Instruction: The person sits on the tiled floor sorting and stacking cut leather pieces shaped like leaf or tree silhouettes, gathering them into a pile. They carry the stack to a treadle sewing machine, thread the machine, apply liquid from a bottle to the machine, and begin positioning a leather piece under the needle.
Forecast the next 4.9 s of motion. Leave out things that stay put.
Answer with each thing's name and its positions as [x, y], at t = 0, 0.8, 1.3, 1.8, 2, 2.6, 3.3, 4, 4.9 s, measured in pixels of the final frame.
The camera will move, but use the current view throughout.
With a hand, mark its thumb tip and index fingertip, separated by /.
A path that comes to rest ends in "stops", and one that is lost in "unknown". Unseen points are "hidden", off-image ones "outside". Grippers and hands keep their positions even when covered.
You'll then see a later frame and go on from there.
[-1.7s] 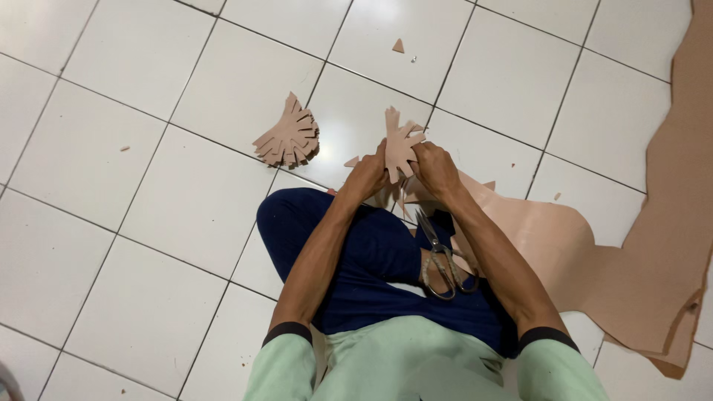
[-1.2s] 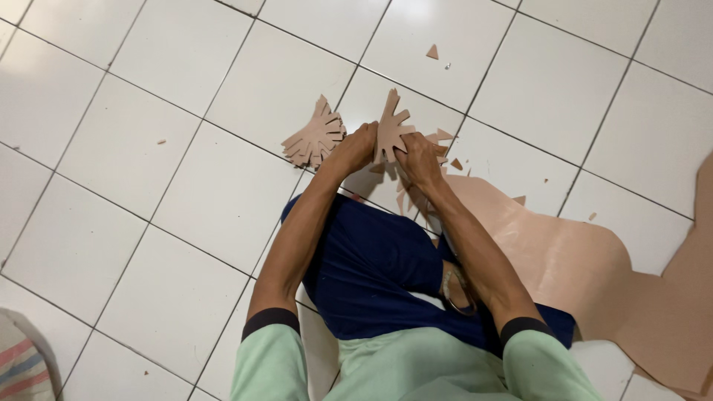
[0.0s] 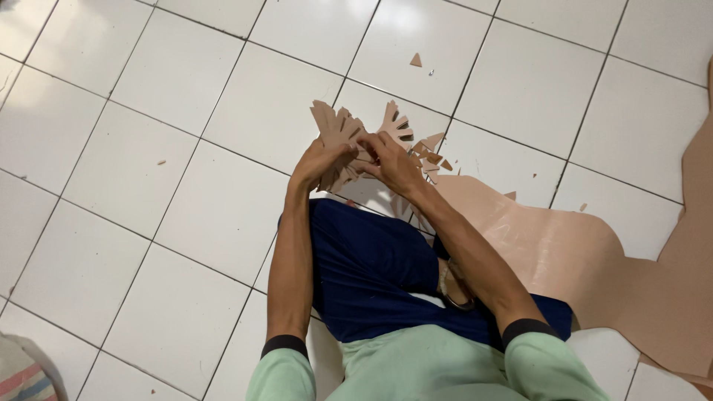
stack of tan leaf-shaped leather cutouts: [338, 139] [365, 147] [370, 146] [371, 152] [375, 150] [390, 144] [395, 142] [394, 142] [383, 147]
left hand: [352, 144]/[351, 138] [349, 118]/[367, 131] [349, 121]/[371, 136] [356, 121]/[360, 130] [372, 128]/[366, 130] [397, 184]/[388, 119] [387, 169]/[372, 123] [392, 158]/[375, 132] [385, 154]/[373, 150]
right hand: [349, 169]/[353, 137] [378, 166]/[382, 152] [396, 136]/[396, 130] [383, 159]/[388, 147] [383, 160]/[387, 145] [398, 158]/[404, 143] [404, 158]/[411, 154] [403, 158]/[406, 145] [399, 160]/[405, 137]

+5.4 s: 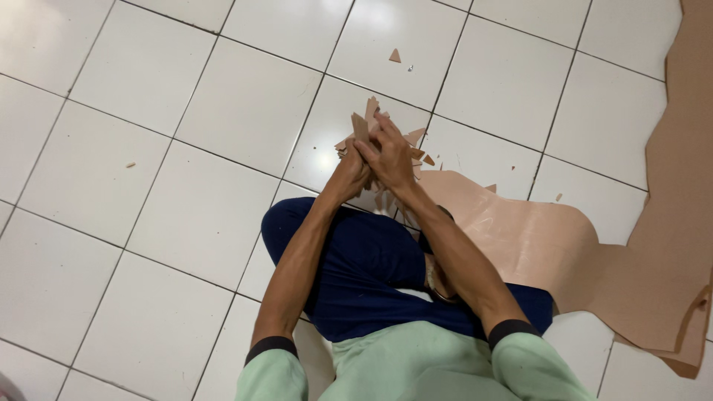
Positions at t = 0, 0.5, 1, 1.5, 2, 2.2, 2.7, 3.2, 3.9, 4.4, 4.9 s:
stack of tan leaf-shaped leather cutouts: [372, 110] [372, 110] [360, 120] [366, 124] [397, 102] [365, 117] [352, 131] [358, 132] [354, 123] [382, 146] [385, 152]
stack of tan leaf-shaped leather cutouts: [362, 134] [311, 121] [310, 122] [321, 127] [333, 127] [332, 115] [338, 131] hidden hidden hidden hidden
left hand: [376, 151]/[368, 142] [309, 111]/[298, 109] [310, 116]/[296, 115] [323, 118]/[309, 117] [333, 120]/[324, 118] [342, 118]/[345, 120] [334, 119]/[351, 127] [363, 129]/[365, 155] [371, 137]/[359, 111] [370, 131]/[356, 90] [366, 138]/[366, 111]
right hand: [347, 138]/[360, 127] [376, 145]/[386, 130] [377, 142]/[380, 132] [380, 134]/[383, 128] [409, 120]/[410, 107] [379, 133]/[375, 122] [367, 136]/[365, 118] [365, 142]/[375, 143] [372, 129]/[387, 105] [398, 122]/[376, 130] [398, 128]/[378, 130]

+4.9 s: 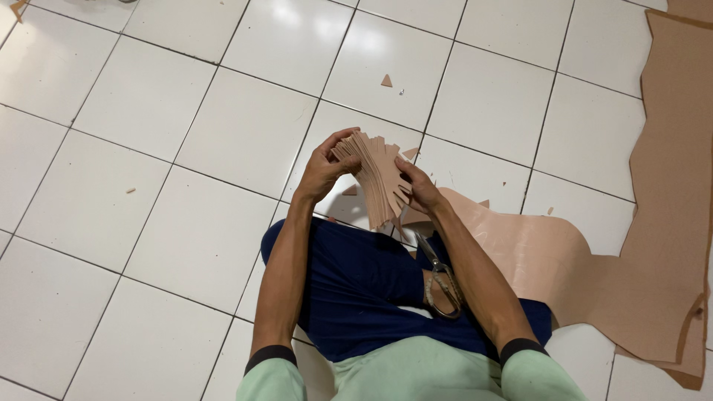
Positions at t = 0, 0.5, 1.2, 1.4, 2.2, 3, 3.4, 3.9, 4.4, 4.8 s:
stack of tan leaf-shaped leather cutouts: [379, 176] [380, 157] [330, 142] [340, 150] [331, 165] [326, 175] [354, 182] [338, 177] [378, 177] [393, 179]
large metal scissors: [439, 274] [439, 274] [439, 274] [442, 271] [672, 215] [677, 252] [574, 165] [453, 203] [447, 189] [437, 184]
long tan leather sheet: [615, 284] [615, 284] [615, 284] [615, 284] [627, 254] [676, 188] stops
left hand: [361, 158]/[361, 132] [376, 148]/[374, 138] [329, 146]/[337, 159] [338, 153]/[340, 160] [332, 167]/[327, 179] [331, 184]/[333, 174] [359, 180]/[357, 178] [336, 175]/[343, 169] [379, 175]/[368, 163] [396, 182]/[380, 168]
right hand: [392, 148]/[373, 150] [389, 143]/[392, 131] [434, 296]/[442, 280] [413, 300]/[426, 276] [554, 225]/[563, 201] [606, 236]/[627, 244] [492, 152]/[498, 144] [409, 202]/[412, 188] [425, 194]/[441, 173] [415, 193]/[414, 167]

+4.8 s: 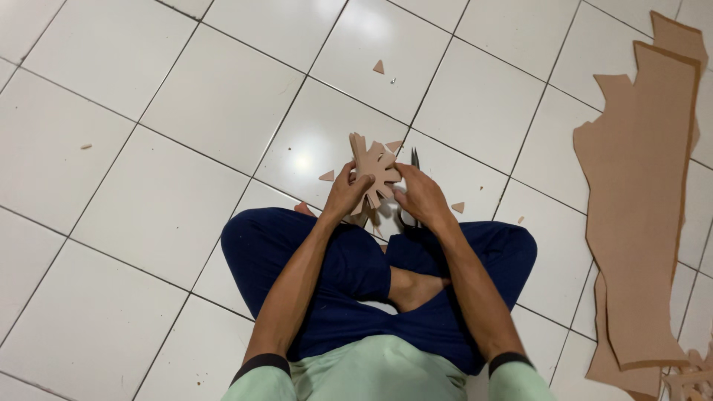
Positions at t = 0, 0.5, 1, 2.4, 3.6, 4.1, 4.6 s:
stack of tan leaf-shaped leather cutouts: [372, 169] [376, 171] [352, 159] [319, 154] [403, 189] [414, 189] [356, 81]
large metal scissors: [414, 173] [414, 173] [414, 173] [419, 189] [512, 240] [527, 239] [404, 144]
left hand: [375, 173]/[361, 157] [378, 173]/[367, 153] [355, 152]/[343, 149] [314, 146]/[325, 147] [396, 193]/[391, 184] [413, 201]/[399, 175] [378, 112]/[347, 99]
right hand: [393, 187]/[395, 160] [380, 187]/[389, 177] [370, 175]/[374, 161] [381, 185]/[393, 186] [420, 207]/[421, 197] [431, 201]/[432, 183] [395, 121]/[366, 118]

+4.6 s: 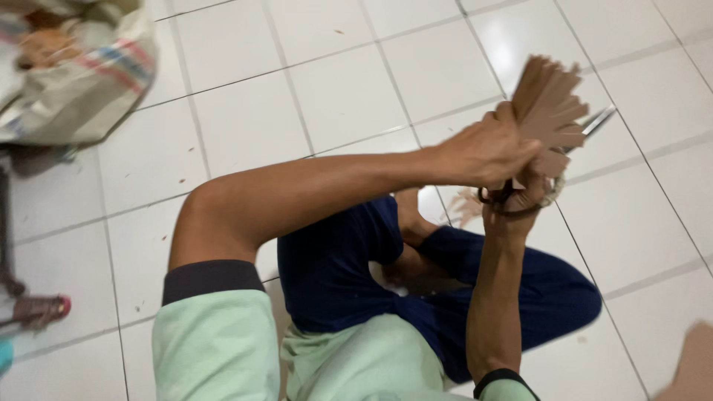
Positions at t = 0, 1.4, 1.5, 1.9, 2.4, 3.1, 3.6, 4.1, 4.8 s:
stack of tan leaf-shaped leather cutouts: [546, 111] [502, 48] [479, 81] [383, 41] outside outside outside outside outside
large metal scissors: [563, 154] [556, 64] [532, 97] outside outside outside outside outside outside
left hand: [545, 140]/[523, 120] [502, 56]/[489, 39] [478, 90]/[463, 66] [399, 53]/[383, 44] outside/[205, 2] outside [4, 211]/[47, 213] outside/[47, 169] outside
right hand: [545, 159]/[524, 143] [526, 69]/[516, 81] [501, 107]/[491, 115] [431, 31]/[420, 67] outside outside outside outside/[1, 181] outside

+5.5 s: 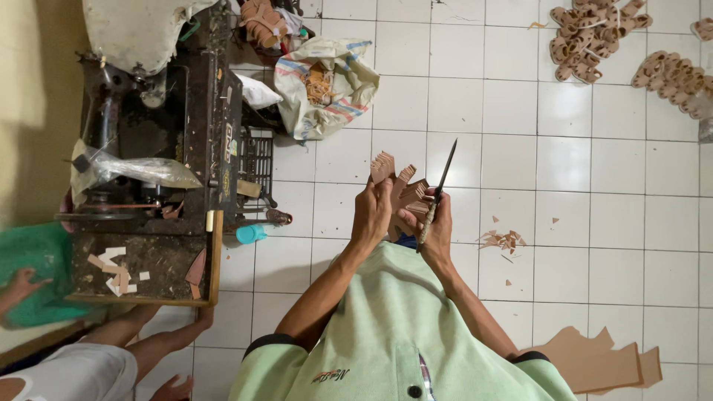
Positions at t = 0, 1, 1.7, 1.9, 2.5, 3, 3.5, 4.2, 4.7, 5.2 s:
stack of tan leaf-shaped leather cutouts: [401, 195] [394, 221] [402, 192] [409, 198] [375, 205] [327, 184] [274, 203] [237, 260] [175, 260] [199, 249]
large metal scissors: [436, 198] [432, 210] [442, 183] [445, 187] [410, 175] [362, 157] [305, 182] [259, 250] [200, 280] [202, 284]
left hand: [388, 180]/[390, 187] [398, 213]/[385, 195] [411, 200]/[409, 190] [420, 205]/[410, 194] [383, 210]/[371, 206] [338, 187]/[319, 184] [275, 211]/[274, 204] [238, 283]/[242, 271] [158, 290]/[165, 269] [141, 267]/[132, 257]
right hand: [398, 209]/[424, 192] [411, 220]/[412, 212] [416, 189]/[425, 179] [425, 193]/[426, 184] [393, 197]/[395, 177] [342, 172]/[347, 160] [290, 198]/[299, 186] [240, 261]/[245, 260] [186, 251]/[188, 257] [195, 257]/[204, 251]

